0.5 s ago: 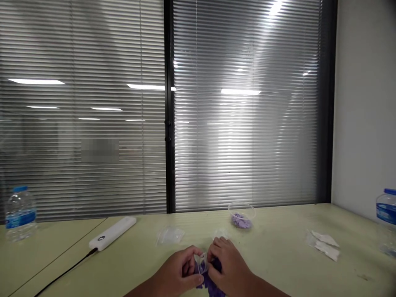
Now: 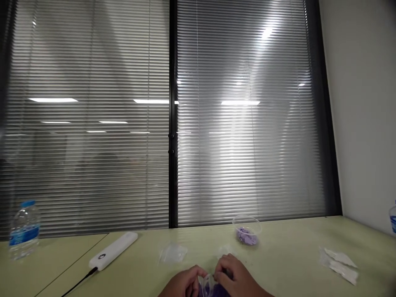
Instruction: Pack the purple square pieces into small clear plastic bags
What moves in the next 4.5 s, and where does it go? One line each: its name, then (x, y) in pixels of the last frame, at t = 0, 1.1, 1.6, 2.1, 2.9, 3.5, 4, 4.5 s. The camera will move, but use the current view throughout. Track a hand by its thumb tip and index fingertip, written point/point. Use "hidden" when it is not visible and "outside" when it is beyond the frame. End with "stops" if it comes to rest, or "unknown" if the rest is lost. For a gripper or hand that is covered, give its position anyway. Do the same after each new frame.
left hand: outside/(209, 282) outside/(210, 281) outside/(209, 284) outside/(210, 286) outside/(211, 281) outside/(211, 282) outside/(211, 281) (211, 296)/(210, 276)

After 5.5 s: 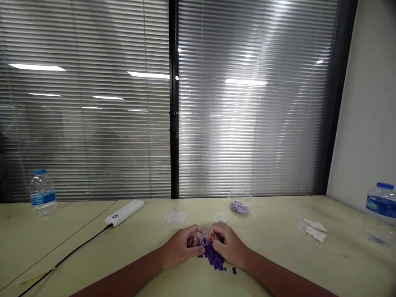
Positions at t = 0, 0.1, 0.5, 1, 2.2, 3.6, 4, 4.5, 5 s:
left hand: (206, 251)/(206, 237) (206, 250)/(206, 238) (207, 250)/(206, 237) (206, 253)/(206, 238) (204, 241)/(204, 231) (206, 246)/(205, 234) stops

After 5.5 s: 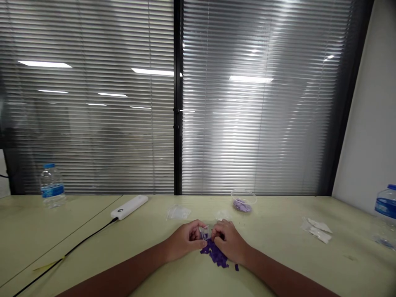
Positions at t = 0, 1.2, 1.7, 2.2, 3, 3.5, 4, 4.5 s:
small clear plastic container: (205, 233) (203, 229) (202, 227) (201, 226) (205, 234) (205, 236) (208, 243) (213, 258)
left hand: (208, 244)/(207, 231) (207, 239)/(207, 230) (208, 234)/(206, 228) (207, 234)/(206, 225) (209, 245)/(208, 232) (209, 248)/(209, 233) (209, 261)/(213, 239) (212, 278)/(211, 256)

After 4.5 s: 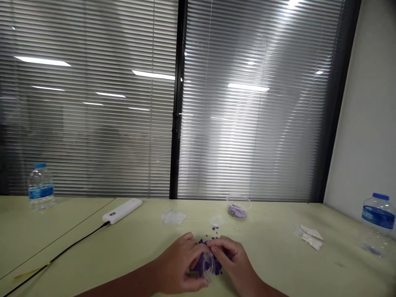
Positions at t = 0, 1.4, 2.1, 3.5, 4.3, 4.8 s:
small clear plastic container: (207, 265) (204, 256) (205, 257) (204, 257) (205, 258) (195, 232)
left hand: (205, 286)/(206, 263) (206, 277)/(204, 255) (206, 275)/(202, 258) (205, 278)/(200, 260) (205, 277)/(196, 263) (202, 234)/(198, 236)
right hand: (212, 247)/(206, 248) (220, 238)/(219, 244) (212, 247)/(209, 251) (211, 249)/(208, 253) (212, 246)/(206, 250) (225, 249)/(216, 245)

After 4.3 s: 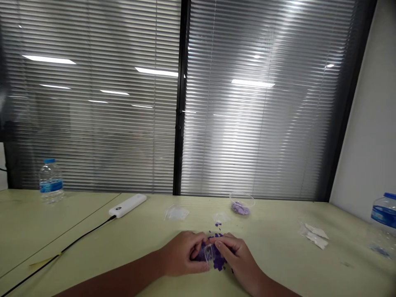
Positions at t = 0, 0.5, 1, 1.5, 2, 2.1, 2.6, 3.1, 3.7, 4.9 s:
small clear plastic container: (208, 252) (198, 227) (206, 243) stops
left hand: (208, 271)/(199, 257) (205, 230)/(201, 231) (210, 257)/(207, 244) stops
right hand: (215, 241)/(209, 245) (227, 245)/(219, 241) (221, 246)/(214, 243) (220, 250)/(213, 245) (222, 250)/(215, 247) (223, 249)/(217, 249) (223, 244)/(219, 247) (218, 239)/(215, 243) (225, 247)/(217, 242) (223, 250)/(219, 250)

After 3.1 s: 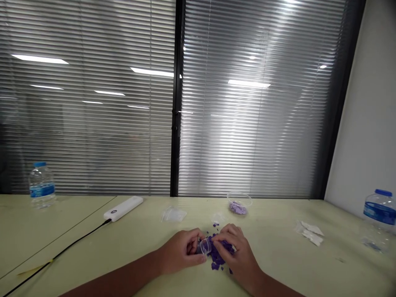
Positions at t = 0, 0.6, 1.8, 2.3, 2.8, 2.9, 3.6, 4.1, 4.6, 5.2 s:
right hand: (215, 240)/(213, 245) (222, 248)/(214, 244) (220, 251)/(216, 251) (217, 234)/(218, 242) (212, 245)/(214, 250) (212, 243)/(214, 249) (211, 244)/(209, 244) (226, 231)/(222, 232) (228, 243)/(222, 244) (224, 238)/(223, 244)

